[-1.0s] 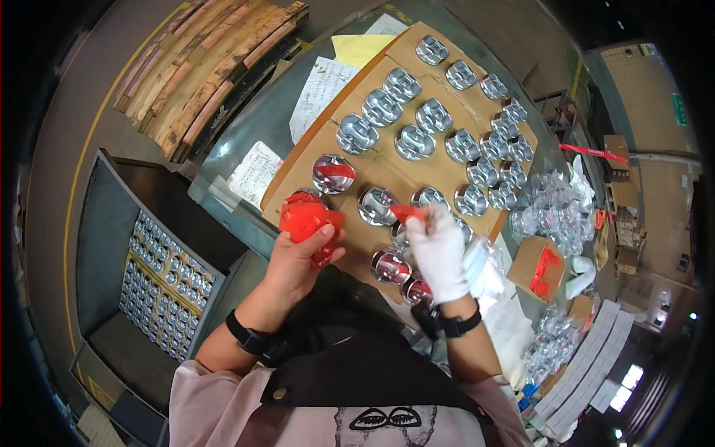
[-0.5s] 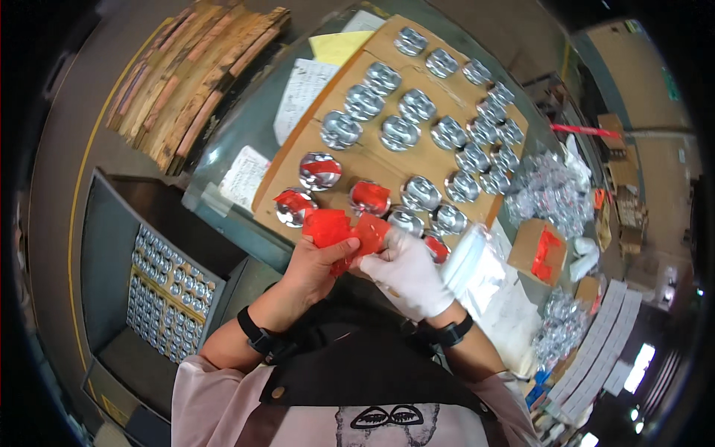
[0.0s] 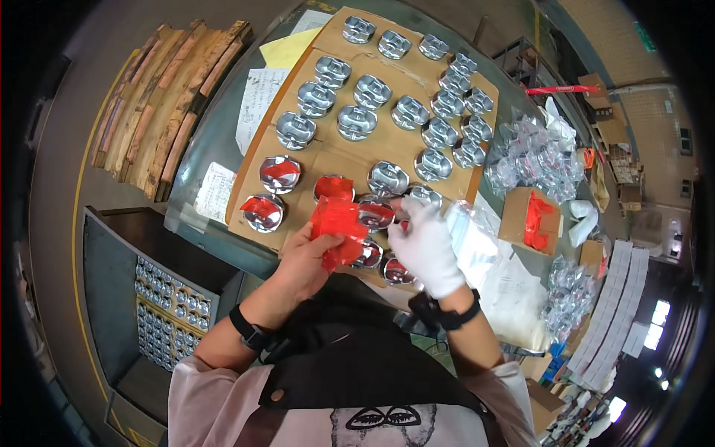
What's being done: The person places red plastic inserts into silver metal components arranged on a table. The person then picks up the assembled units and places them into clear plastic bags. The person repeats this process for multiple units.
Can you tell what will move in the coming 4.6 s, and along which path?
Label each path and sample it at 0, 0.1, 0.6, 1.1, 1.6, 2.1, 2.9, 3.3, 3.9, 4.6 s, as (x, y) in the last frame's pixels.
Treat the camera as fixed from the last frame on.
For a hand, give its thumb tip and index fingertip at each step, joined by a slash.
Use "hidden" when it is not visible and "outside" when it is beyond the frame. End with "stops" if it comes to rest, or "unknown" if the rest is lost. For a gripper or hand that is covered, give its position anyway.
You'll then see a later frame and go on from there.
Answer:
stack of red plastic inserts: (337, 231) (347, 226) (368, 204) (339, 189) (268, 172) (247, 152) (271, 139) (288, 144) (359, 159) (419, 171)
red plastic insert: hidden (377, 231) (426, 198) stops
red plastic insert: hidden hidden hidden hidden (297, 172) (301, 125) stops
red plastic insert: hidden hidden hidden hidden hidden hidden hidden hidden (393, 171) (432, 162)
left hand: (343, 235)/(344, 214) (360, 231)/(357, 211) (379, 208)/(377, 189) (346, 185)/(348, 170) (278, 161)/(277, 152) (243, 144)/(257, 132) (268, 128)/(274, 124) (303, 138)/(305, 132) (383, 164)/(374, 151) (431, 177)/(427, 166)
right hand: (389, 228)/(392, 212) (379, 246)/(380, 230) (431, 210)/(436, 198) (408, 183)/(413, 180) (317, 173)/(323, 171) (315, 131)/(318, 120) (325, 98)/(332, 89) (370, 127)/(373, 123) (384, 191)/(391, 177) (446, 188)/(450, 164)

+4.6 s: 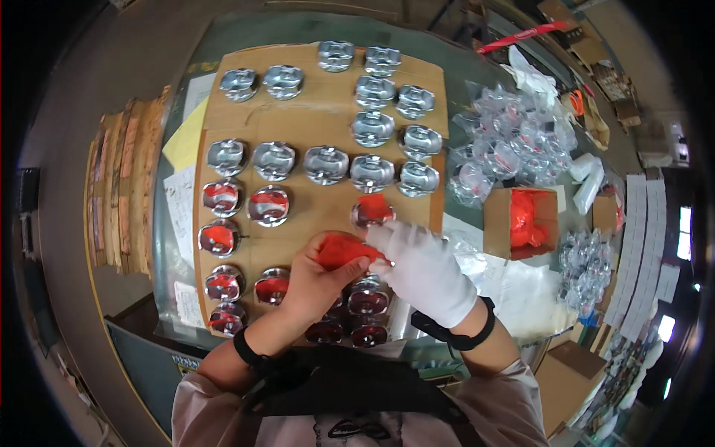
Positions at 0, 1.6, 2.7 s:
stack of red plastic inserts: (344, 251) (266, 210) (210, 210)
left hand: (360, 255)/(354, 239) (267, 210)/(271, 186) (206, 210)/(208, 195)
right hand: (385, 256)/(381, 228) (335, 160)/(340, 151) (223, 146)/(234, 140)

